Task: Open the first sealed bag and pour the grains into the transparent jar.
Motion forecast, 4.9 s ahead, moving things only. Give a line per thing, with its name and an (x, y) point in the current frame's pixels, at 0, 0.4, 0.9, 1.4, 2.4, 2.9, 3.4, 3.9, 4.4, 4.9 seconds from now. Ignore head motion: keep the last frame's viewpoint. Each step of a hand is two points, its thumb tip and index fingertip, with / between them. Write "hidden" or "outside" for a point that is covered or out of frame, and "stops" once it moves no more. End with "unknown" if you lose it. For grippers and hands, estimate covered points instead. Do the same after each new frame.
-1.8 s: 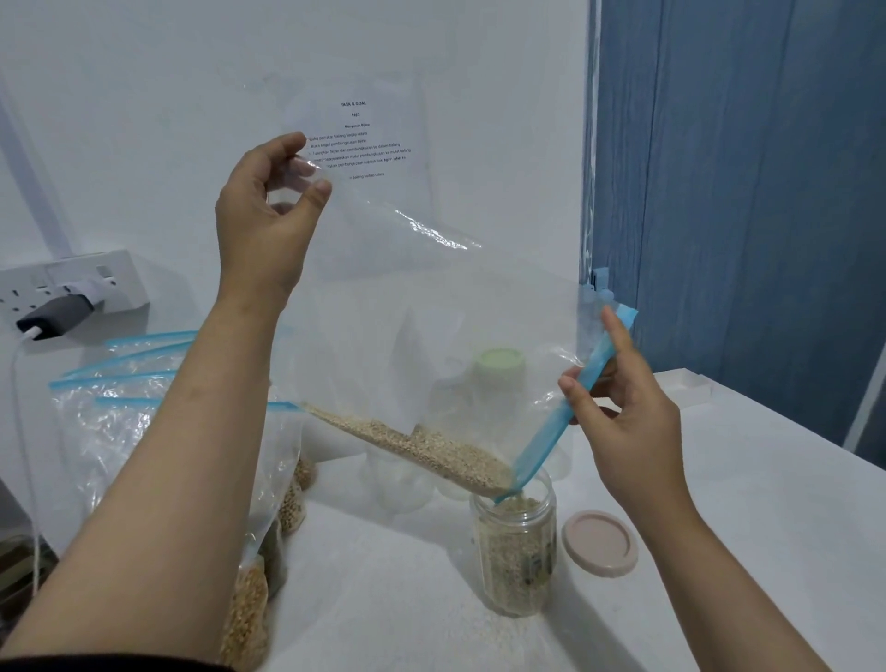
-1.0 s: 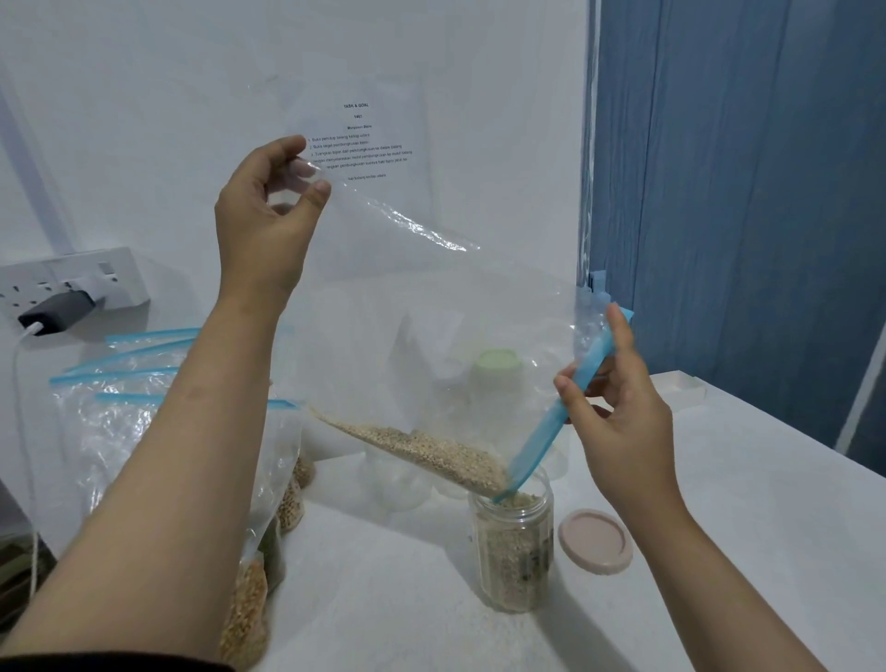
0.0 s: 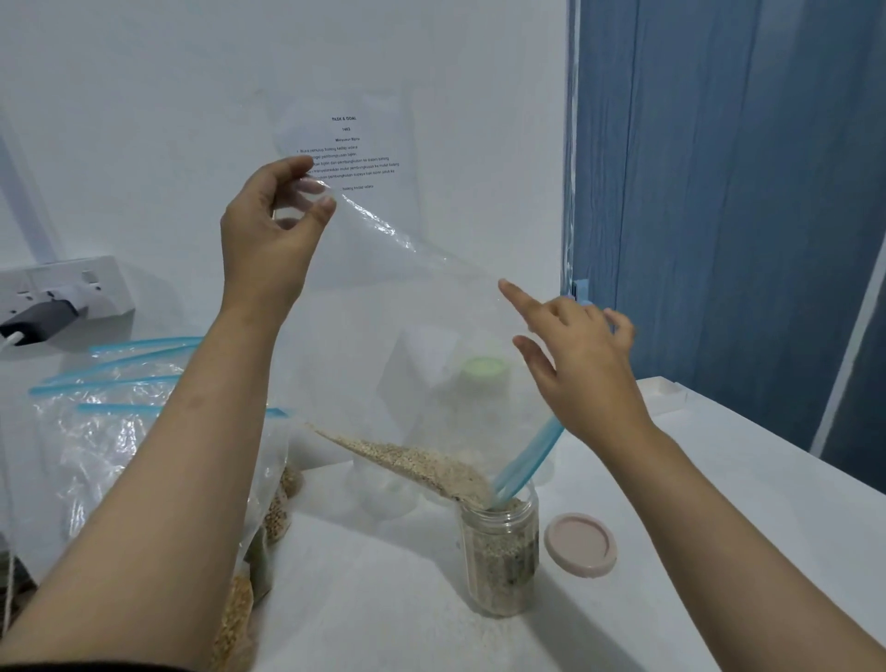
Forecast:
clear zip bag with blue seal: (422, 349) (424, 349) (421, 365) (431, 345) (439, 343) (436, 344) (436, 339) stops
left hand: (330, 199)/(311, 164) (332, 196)/(314, 161) (295, 244)/(281, 216) (304, 200)/(291, 168) (309, 197)/(303, 167) (308, 253)/(307, 240) (305, 244)/(303, 226) (305, 237)/(303, 220) (304, 236)/(303, 217) (308, 228)/(305, 212)
right hand: (524, 332)/(511, 276) (535, 324)/(521, 273) (532, 336)/(521, 285) (545, 326)/(541, 271) (553, 324)/(555, 269) (557, 325)/(559, 273) (558, 327)/(562, 275) (559, 326)/(564, 278) (563, 323)/(564, 275) (567, 321)/(560, 282)

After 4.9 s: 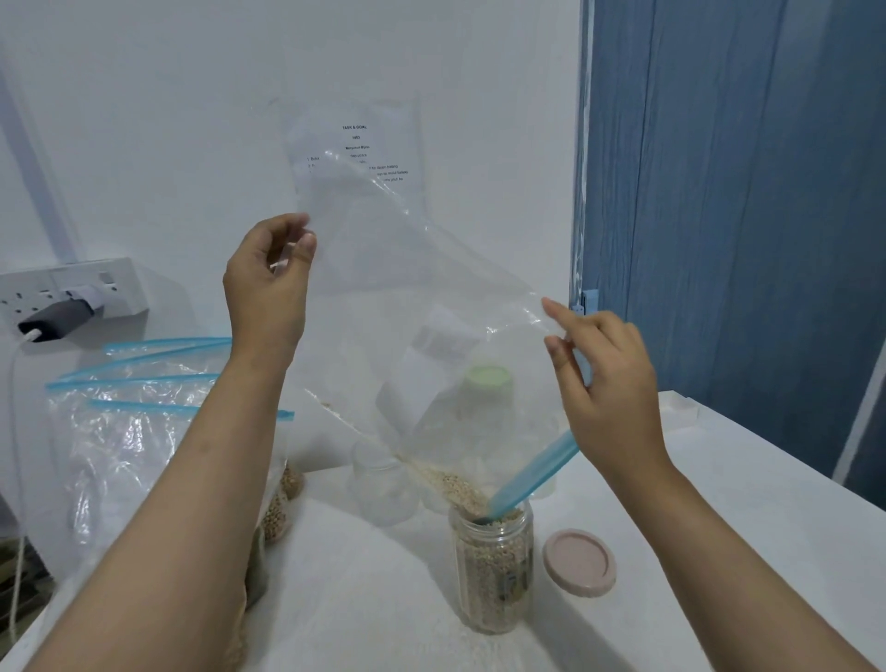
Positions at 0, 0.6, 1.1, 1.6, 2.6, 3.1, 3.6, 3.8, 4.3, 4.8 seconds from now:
clear zip bag with blue seal: (432, 344) (435, 342) (439, 341) (431, 354) (430, 338) (435, 336) (447, 324) (455, 318) (469, 311) (476, 307)
left hand: (306, 236)/(305, 220) (290, 272)/(304, 267) (295, 263)/(305, 253) (323, 341)/(251, 352) (337, 320)/(262, 319) (340, 323)/(266, 317) (359, 304)/(281, 290) (366, 295)/(288, 275) (380, 280)/(301, 257) (390, 273)/(310, 247)
right hand: (561, 335)/(556, 295) (566, 340)/(565, 299) (576, 341)/(575, 299) (572, 355)/(571, 311) (581, 357)/(580, 309) (587, 361)/(580, 316) (605, 368)/(602, 323) (614, 373)/(613, 327) (626, 382)/(627, 336) (626, 382)/(632, 337)

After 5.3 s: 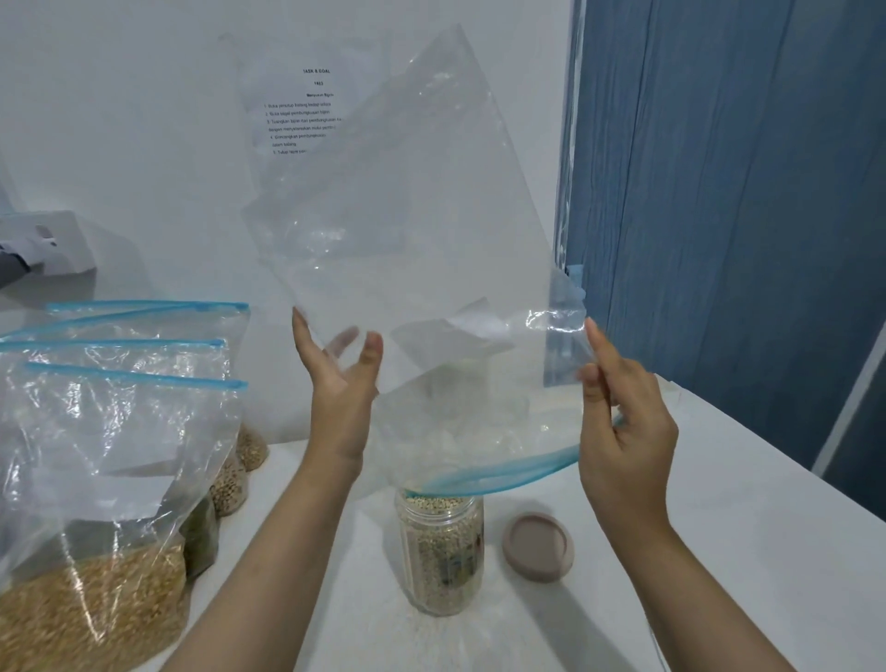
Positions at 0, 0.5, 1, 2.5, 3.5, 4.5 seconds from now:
clear zip bag with blue seal: (432, 277) (448, 269) (462, 276) (490, 279) (472, 284) (474, 293)
left hand: (379, 331)/(300, 299) (412, 334)/(319, 282) (419, 329)/(326, 278) (414, 472)/(424, 394) (415, 470)/(435, 412) (407, 464)/(432, 413)
right hand: (590, 373)/(599, 325) (599, 378)/(609, 332) (598, 374)/(608, 333) (612, 356)/(625, 317) (599, 365)/(616, 320) (606, 361)/(624, 316)

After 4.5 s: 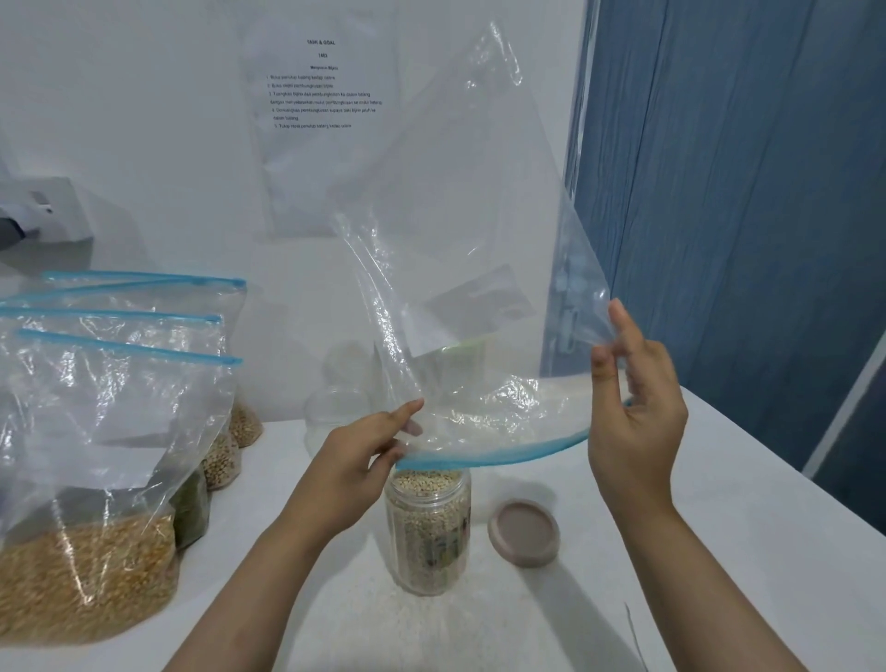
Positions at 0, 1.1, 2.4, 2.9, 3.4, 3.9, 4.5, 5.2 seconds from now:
clear zip bag with blue seal: (471, 277) (466, 286) (452, 283) (463, 288) (565, 321) (698, 382) (654, 510) (620, 537)
left hand: (397, 446)/(424, 397) (419, 454)/(426, 398) (405, 451)/(409, 379) (416, 460)/(407, 374) (434, 383)/(436, 341) (565, 337)/(571, 310) (566, 428)/(566, 417) (573, 448)/(539, 422)
right hand: (600, 351)/(620, 306) (593, 348)/(616, 303) (573, 337)/(591, 291) (595, 336)/(609, 293) (671, 361)/(699, 311) (829, 332)/(830, 304) (694, 408)/(692, 377) (642, 411)/(624, 380)

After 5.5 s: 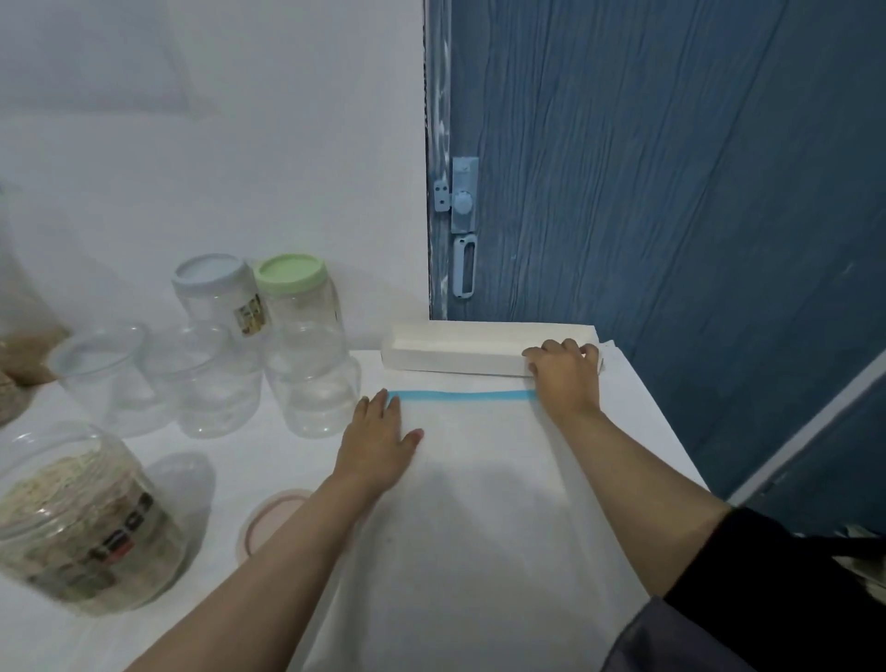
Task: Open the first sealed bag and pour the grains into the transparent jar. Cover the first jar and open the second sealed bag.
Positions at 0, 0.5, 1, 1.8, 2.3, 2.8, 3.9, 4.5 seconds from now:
transparent jar for the pink lid: (83, 524) (83, 524) (83, 524) (83, 524) (89, 533) (52, 543) (95, 547) (91, 548)
pink jar lid: (270, 521) (270, 521) (270, 521) (270, 521) (260, 524) (27, 470) (46, 471) (38, 472)
long white tray: (487, 348) (541, 379) (551, 499) (571, 504) stops
left hand: (416, 424)/(391, 392) (447, 473)/(415, 432) (446, 524)/(414, 470) (148, 489)/(187, 422) outside/(30, 412) outside outside/(30, 422) outside
right hand: (555, 377)/(534, 368) (562, 418)/(549, 411) (520, 549)/(511, 478) (340, 460)/(346, 403) (212, 548)/(271, 468) outside/(38, 410) (85, 434)/(73, 412) (101, 404)/(71, 412)

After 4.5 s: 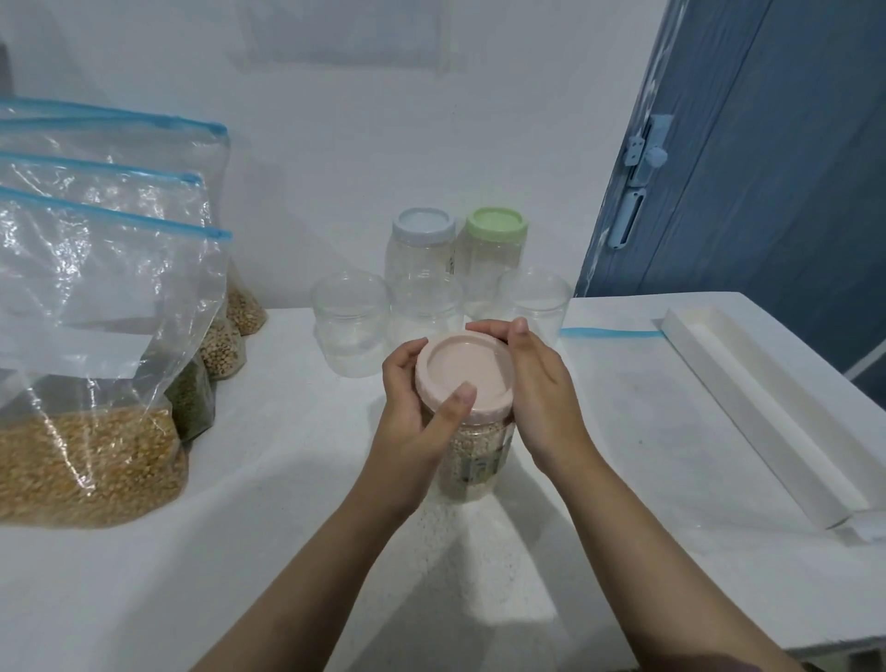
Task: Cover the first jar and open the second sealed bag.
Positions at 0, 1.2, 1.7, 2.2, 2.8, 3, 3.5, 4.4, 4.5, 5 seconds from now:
transparent jar for the pink lid: (471, 443) (472, 448) (472, 447) (420, 324) (318, 197) (325, 226) (334, 265) (331, 258) stops
pink jar lid: (467, 374) (472, 379) (471, 377) (407, 236) (301, 125) (313, 168) (325, 228) stops
clear jar with pale blue lid: (422, 254) (422, 254) (422, 254) (422, 254) (422, 254) (422, 254) (422, 254) (424, 252) (423, 254) (418, 215)
left hand: (478, 388)/(438, 340) (437, 369)/(442, 334) (454, 388)/(446, 335) (365, 234)/(372, 198) (271, 124)/(283, 102) (289, 167)/(298, 148) (304, 222)/(316, 208) (407, 206)/(396, 192) (410, 219)/(397, 205) (402, 160)/(385, 144)
right hand: (520, 316)/(470, 328) (523, 350)/(501, 357) (516, 353)/(483, 352) (455, 202)/(423, 198) (336, 105)/(315, 97) (341, 154)/(326, 146) (344, 206)/(338, 208) (433, 209)/(433, 219) (431, 220)/(436, 217) (439, 168)/(437, 143)

